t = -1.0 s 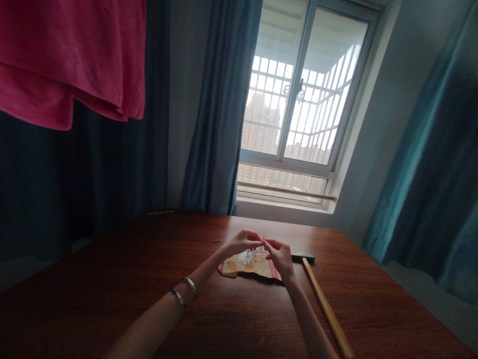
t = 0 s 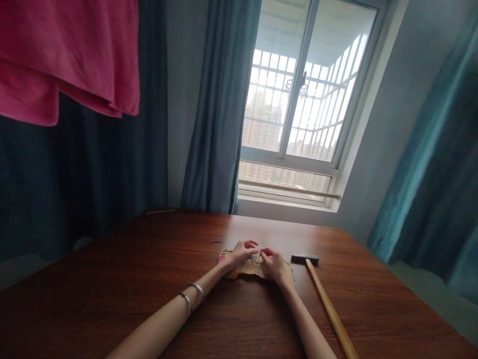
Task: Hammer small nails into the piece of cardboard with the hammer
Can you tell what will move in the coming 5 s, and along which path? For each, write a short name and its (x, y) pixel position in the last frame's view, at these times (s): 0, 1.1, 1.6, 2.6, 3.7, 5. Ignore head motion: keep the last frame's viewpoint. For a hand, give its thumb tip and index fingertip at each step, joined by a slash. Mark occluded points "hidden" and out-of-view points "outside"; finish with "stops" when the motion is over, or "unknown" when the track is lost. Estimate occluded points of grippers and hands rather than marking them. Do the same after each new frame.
hammer with wooden handle: (320, 288) (320, 288) (320, 288) (301, 276) (282, 270) (281, 273)
left hand: (259, 250)/(259, 246) (260, 254)/(260, 253) stops
right hand: (262, 252)/(259, 253) (262, 257)/(258, 258) (316, 280)/(313, 275) (318, 309)/(314, 297) (297, 297)/(293, 282) (298, 300)/(293, 286)

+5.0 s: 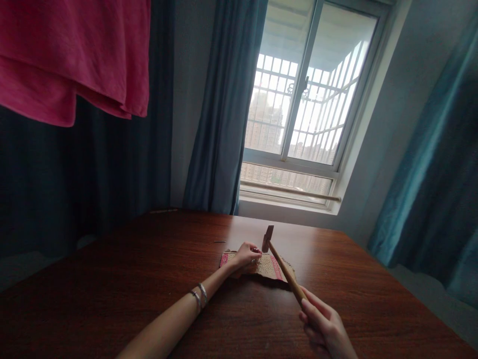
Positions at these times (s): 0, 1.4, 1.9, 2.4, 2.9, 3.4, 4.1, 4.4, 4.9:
hammer with wooden handle: (285, 272) (322, 292) stops
small nail: (219, 242) (219, 242) (219, 242) hidden hidden hidden hidden (271, 242) (270, 251)
left hand: (262, 255)/(261, 256) (261, 256)/(261, 255) (257, 250)/(260, 239) (221, 241)/(224, 240) (221, 241)/(224, 241) (224, 240)/(226, 241) (260, 252)/(263, 253) (259, 247)/(264, 242) (247, 256)/(250, 255)
right hand: (302, 298)/(296, 285) (337, 326)/(340, 317) unknown

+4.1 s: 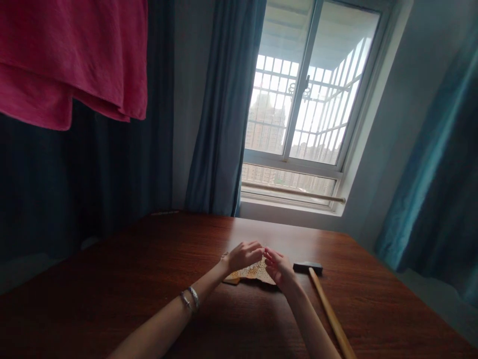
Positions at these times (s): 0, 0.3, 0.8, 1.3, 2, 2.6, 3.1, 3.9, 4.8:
small nail: hidden (271, 245) (270, 254) (268, 256) (264, 258) (264, 259) (263, 260) hidden hidden
left hand: (259, 256)/(262, 256) (258, 250)/(264, 245) (246, 260)/(249, 258) (250, 258)/(250, 258) (248, 258)/(250, 259) (259, 258)/(260, 247) (264, 259)/(264, 257) stops
right hand: (267, 249)/(265, 250) (270, 248)/(268, 249) (271, 253)/(269, 254) (269, 256)/(265, 256) (265, 258)/(262, 257) (265, 259)/(261, 258) (265, 260)/(262, 261) (295, 270)/(293, 265) unknown

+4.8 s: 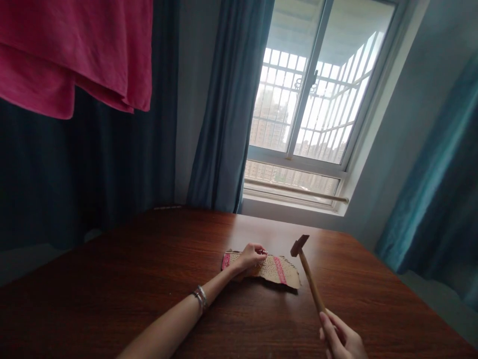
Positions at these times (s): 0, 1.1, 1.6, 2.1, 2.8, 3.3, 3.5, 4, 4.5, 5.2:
hammer with wooden handle: hidden (284, 275) (282, 275) (283, 275) (292, 274) (321, 283) stops
left hand: (266, 257)/(267, 256) (265, 257)/(267, 258) (266, 257)/(266, 258) (266, 258)/(267, 258) (265, 257)/(267, 257) (260, 258)/(266, 245) (251, 251)/(260, 246) (252, 259)/(253, 258) (255, 256)/(255, 256) (254, 256)/(255, 257)

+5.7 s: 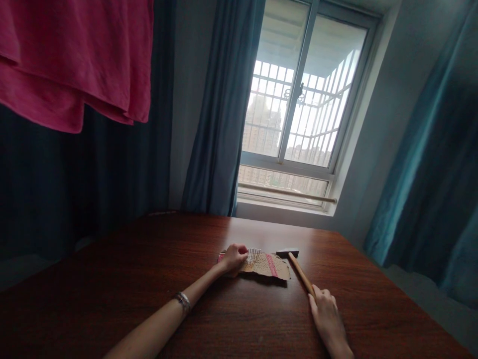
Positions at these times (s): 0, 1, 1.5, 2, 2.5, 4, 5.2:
hammer with wooden handle: (304, 277) (269, 262) (266, 266) (268, 265) (284, 263) (300, 273) (301, 274)
left hand: (248, 254)/(248, 255) (248, 255)/(248, 256) (248, 255)/(247, 257) (248, 254)/(248, 256) (248, 254)/(249, 256) (245, 278)/(250, 257) (247, 268)/(248, 254)
right hand: (314, 296)/(313, 289) (278, 285)/(271, 270) (278, 291)/(268, 270) (278, 292)/(269, 272) (293, 286)/(289, 269) (310, 287)/(306, 281) (262, 264)/(263, 257)

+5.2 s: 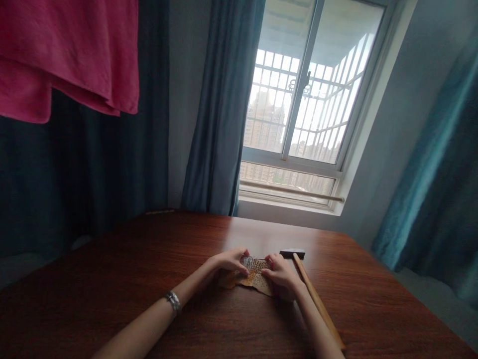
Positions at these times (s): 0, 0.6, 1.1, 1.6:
left hand: (248, 276)/(249, 259) (248, 277)/(250, 259) (246, 288)/(251, 264) (247, 291)/(252, 261)

